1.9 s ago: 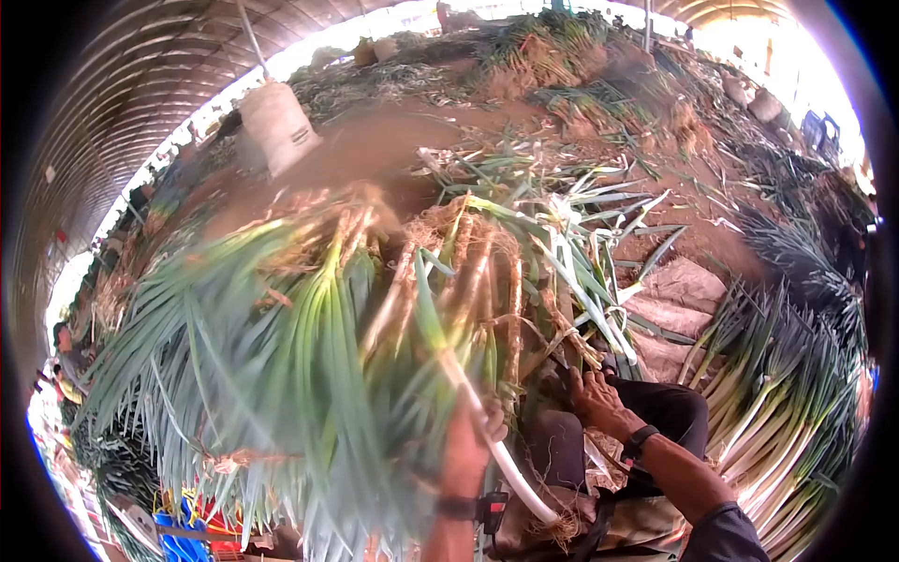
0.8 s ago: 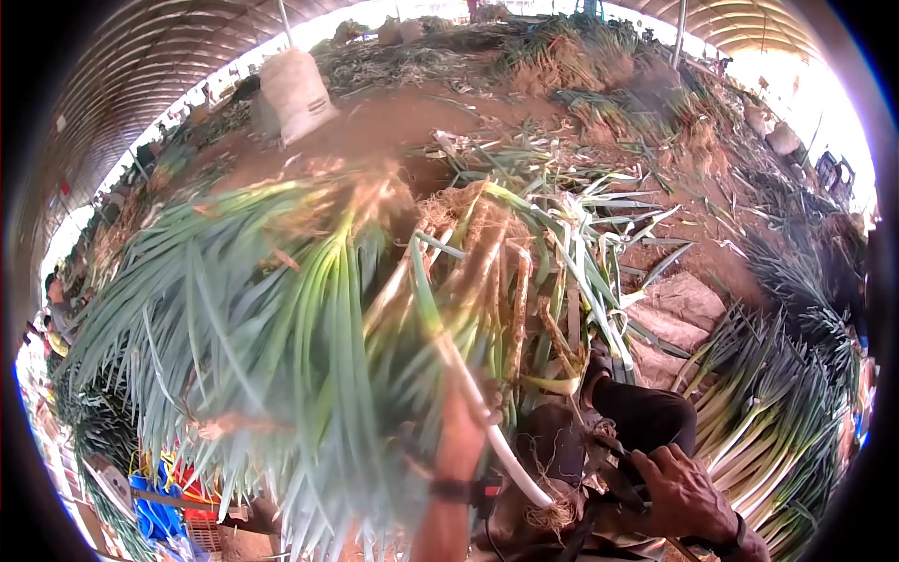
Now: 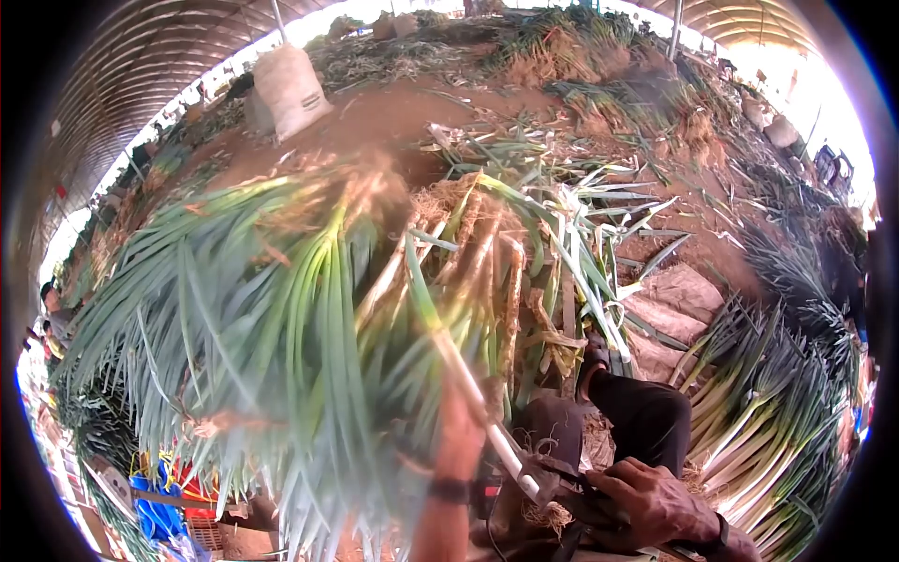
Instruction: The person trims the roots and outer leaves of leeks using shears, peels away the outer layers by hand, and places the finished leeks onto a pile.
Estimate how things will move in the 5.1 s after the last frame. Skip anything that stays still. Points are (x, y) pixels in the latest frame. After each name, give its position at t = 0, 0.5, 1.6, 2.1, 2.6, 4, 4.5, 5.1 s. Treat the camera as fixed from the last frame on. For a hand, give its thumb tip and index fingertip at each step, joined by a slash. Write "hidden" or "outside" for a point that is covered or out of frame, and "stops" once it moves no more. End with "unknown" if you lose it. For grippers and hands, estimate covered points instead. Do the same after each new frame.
leek with trimmed green top: (461, 377) (458, 373) (457, 362) (460, 365) (458, 355) (816, 433) hidden hidden
dark trimming tool with hose: (576, 495) (541, 443) (507, 422) (513, 438) (593, 393) hidden hidden (602, 351)
left hand: (443, 363)/(484, 368) (446, 372)/(479, 373) (471, 382)/(478, 371) (471, 395)/(478, 391) (469, 343)/(466, 360) (543, 352)/(536, 323) (462, 400)/(465, 378) (595, 405)/(594, 390)
right hand: (591, 534)/(591, 476) (556, 479)/(556, 429) (508, 467)/(513, 403) (510, 461)/(508, 420) (582, 435)/(592, 384) (785, 489)/(791, 485) (752, 436)/(747, 450) (600, 404)/(625, 357)

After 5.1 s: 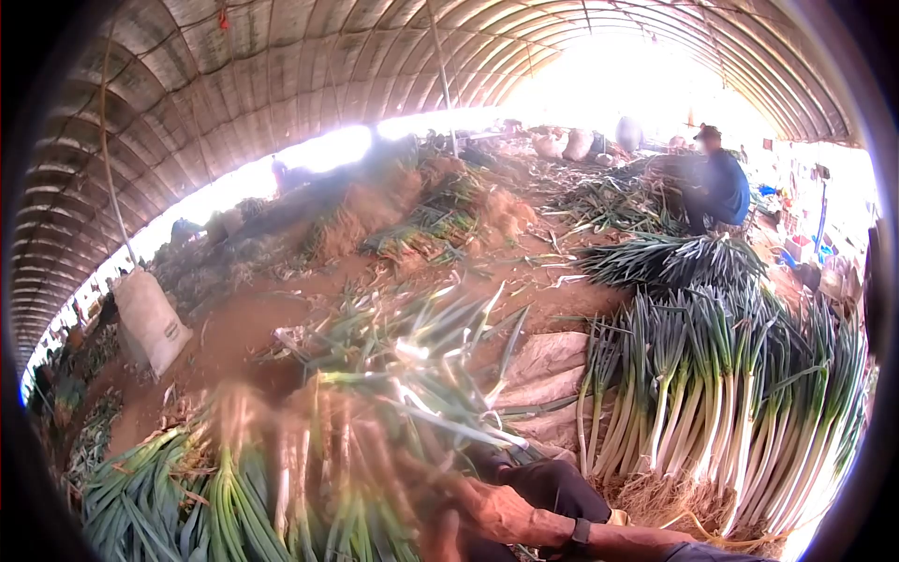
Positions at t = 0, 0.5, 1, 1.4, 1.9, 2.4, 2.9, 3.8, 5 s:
left hand: (450, 520)/(450, 508) (435, 520)/(444, 506) (434, 519)/(442, 503) (458, 522)/(455, 501) (430, 524)/(440, 511) (436, 526)/(443, 518) (443, 528)/(448, 521) (451, 534)/(447, 526) (432, 531)/(431, 522)
right hand: (455, 517)/(448, 479) (452, 539)/(430, 501) (443, 517)/(435, 491) (439, 491)/(450, 470) (447, 499)/(448, 492) (447, 541)/(419, 504) (446, 540)/(405, 518) (442, 532)/(409, 509) (445, 537)/(416, 517)

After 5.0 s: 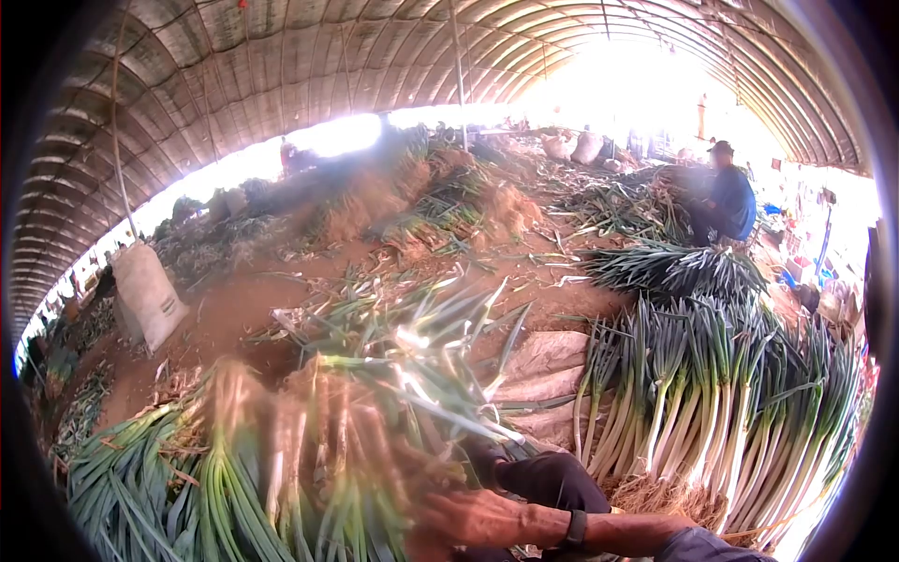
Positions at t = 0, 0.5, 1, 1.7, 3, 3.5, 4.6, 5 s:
dark trimming tool with hose: hidden (454, 488) (460, 500) (475, 477) (456, 538) (431, 514) (407, 458) (487, 502)
leek with long green leaves: hidden hidden hidden (393, 485) (387, 499) (385, 499) (385, 479) (399, 466)
left hand: (431, 522)/(430, 512) (395, 533)/(400, 520) (407, 542)/(408, 529) (413, 541)/(402, 536) (415, 533)/(405, 532) (423, 535)/(408, 531) (430, 526)/(406, 524) (439, 507)/(419, 508)
right hand: (448, 528)/(420, 506) (490, 509)/(470, 486) (487, 519)/(474, 498) (499, 496)/(480, 460) (481, 561)/(468, 526) (448, 532)/(448, 502) (425, 481)/(423, 455) (516, 526)/(495, 489)

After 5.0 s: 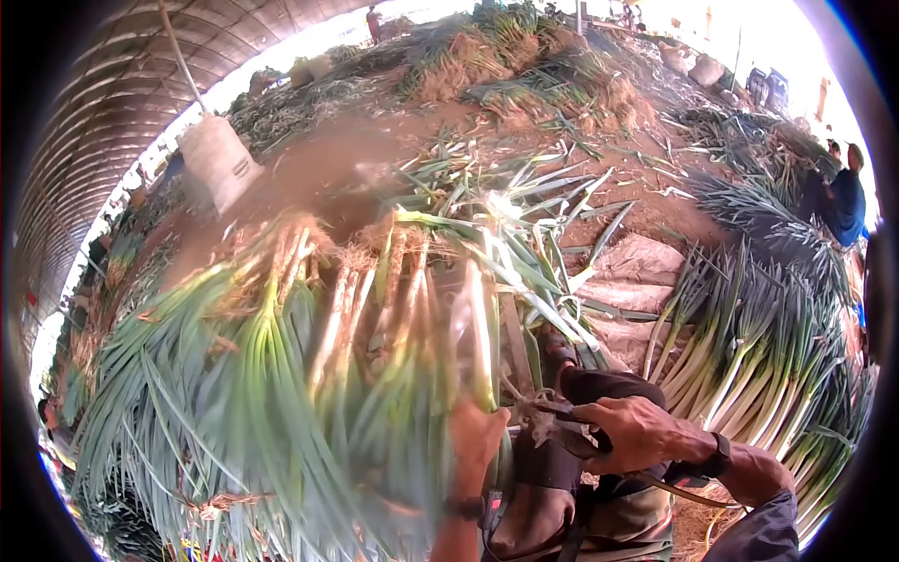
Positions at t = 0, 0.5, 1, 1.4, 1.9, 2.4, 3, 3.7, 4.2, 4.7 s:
dark trimming tool with hose: (565, 426) (546, 413) (519, 406) (528, 390) (497, 302) (501, 394) (479, 407) (448, 330) (481, 340) (498, 396)
pair of leeks with roots: hidden (449, 352) (442, 348) (440, 340) (436, 342) (432, 343) (428, 345) (426, 343) (425, 342) (427, 353)
left hand: (501, 409)/(479, 405) (489, 412)/(472, 401) (459, 400)/(444, 384) (462, 382)/(454, 365) (404, 298)/(387, 285) (442, 391)/(434, 390) (435, 387)/(431, 388) (416, 291)/(413, 269) (426, 388)/(409, 367) (424, 385)/(415, 377)
right hand: (585, 465)/(577, 411) (561, 447)/(553, 394) (536, 443)/(531, 389) (536, 432)/(534, 376) (501, 334)/(502, 295) (524, 423)/(512, 385) (503, 437)/(490, 392) (459, 347)/(465, 331) (493, 363)/(487, 333) (512, 429)/(498, 383)

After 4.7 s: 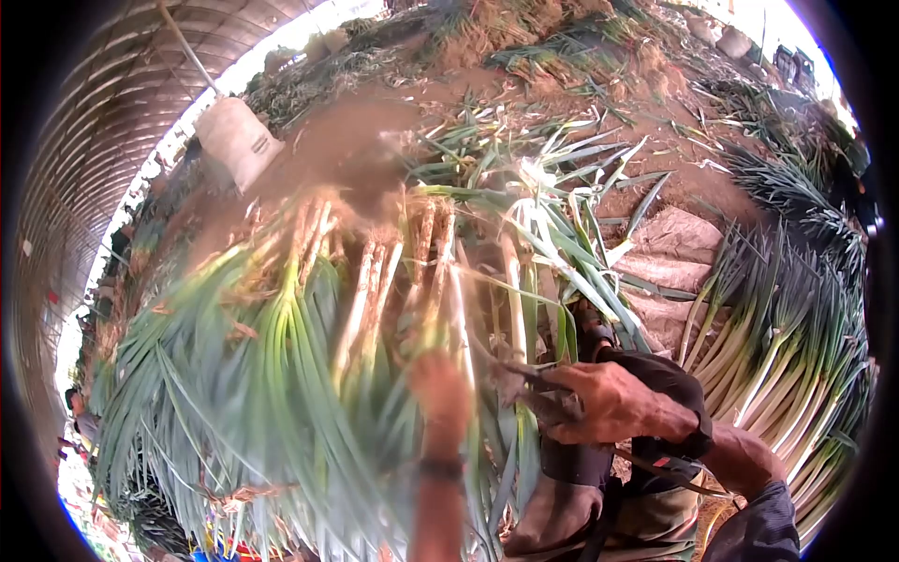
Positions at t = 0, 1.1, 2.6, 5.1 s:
dark trimming tool with hose: (541, 393) (507, 418) (525, 381) hidden
pair of leeks with roots: (461, 334) (458, 360) (460, 337) hidden
left hand: (457, 369)/(447, 361) (428, 403)/(423, 393) (483, 382)/(457, 372) unknown
right hand: (555, 431)/(541, 378) (525, 456)/(514, 402) (542, 414)/(529, 364) unknown

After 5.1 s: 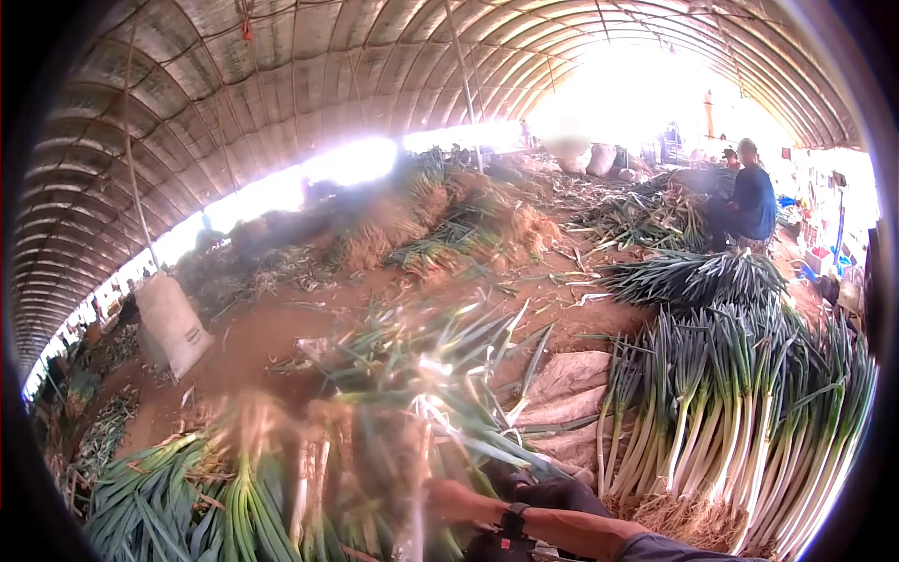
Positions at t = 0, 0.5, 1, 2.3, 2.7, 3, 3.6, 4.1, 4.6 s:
pair of leeks with roots: hidden hidden (417, 529) (403, 560) outside outside outside outside (353, 542)
peeled outer leek leaves: hidden hidden hidden (434, 482) (442, 483) (423, 506) (339, 372) hidden hidden

